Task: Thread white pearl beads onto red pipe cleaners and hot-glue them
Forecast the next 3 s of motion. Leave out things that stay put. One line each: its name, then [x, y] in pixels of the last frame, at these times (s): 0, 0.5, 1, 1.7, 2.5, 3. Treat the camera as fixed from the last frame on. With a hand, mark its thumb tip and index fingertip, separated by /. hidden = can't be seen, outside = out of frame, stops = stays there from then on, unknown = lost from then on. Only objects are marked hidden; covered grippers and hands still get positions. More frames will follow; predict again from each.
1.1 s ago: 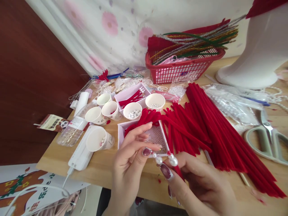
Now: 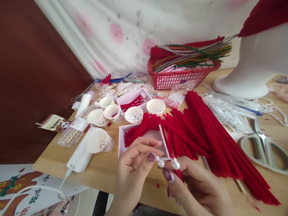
folded red pipe cleaner with pearl beads: [178, 173] [181, 179] [187, 176] [207, 182] [228, 206] [244, 202]
left hand: [154, 149]/[161, 155] [148, 155]/[159, 160] [155, 162]/[166, 168] [156, 150]/[161, 161] [195, 192]/[192, 198] [167, 182]/[156, 203]

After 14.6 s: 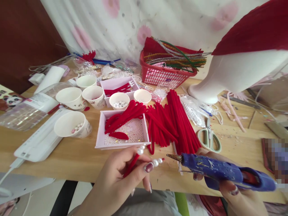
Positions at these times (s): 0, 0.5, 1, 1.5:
folded red pipe cleaner with pearl beads: [130, 169] [149, 169] [168, 170] [180, 161]
blue hot glue gun: [220, 172] [256, 155] [278, 159] [278, 159]
right hand: [219, 183]/[198, 174] [245, 142]/[240, 148] [188, 182]/[196, 177] [177, 155]/[178, 152]

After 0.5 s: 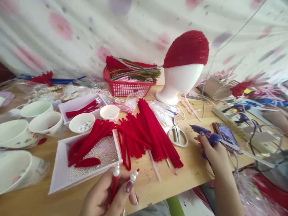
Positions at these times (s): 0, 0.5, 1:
folded red pipe cleaner with pearl beads: [114, 195] [135, 186] [149, 170]
right hand: [198, 132]/[198, 137] [160, 188]/[166, 180] [145, 165]/[147, 161]

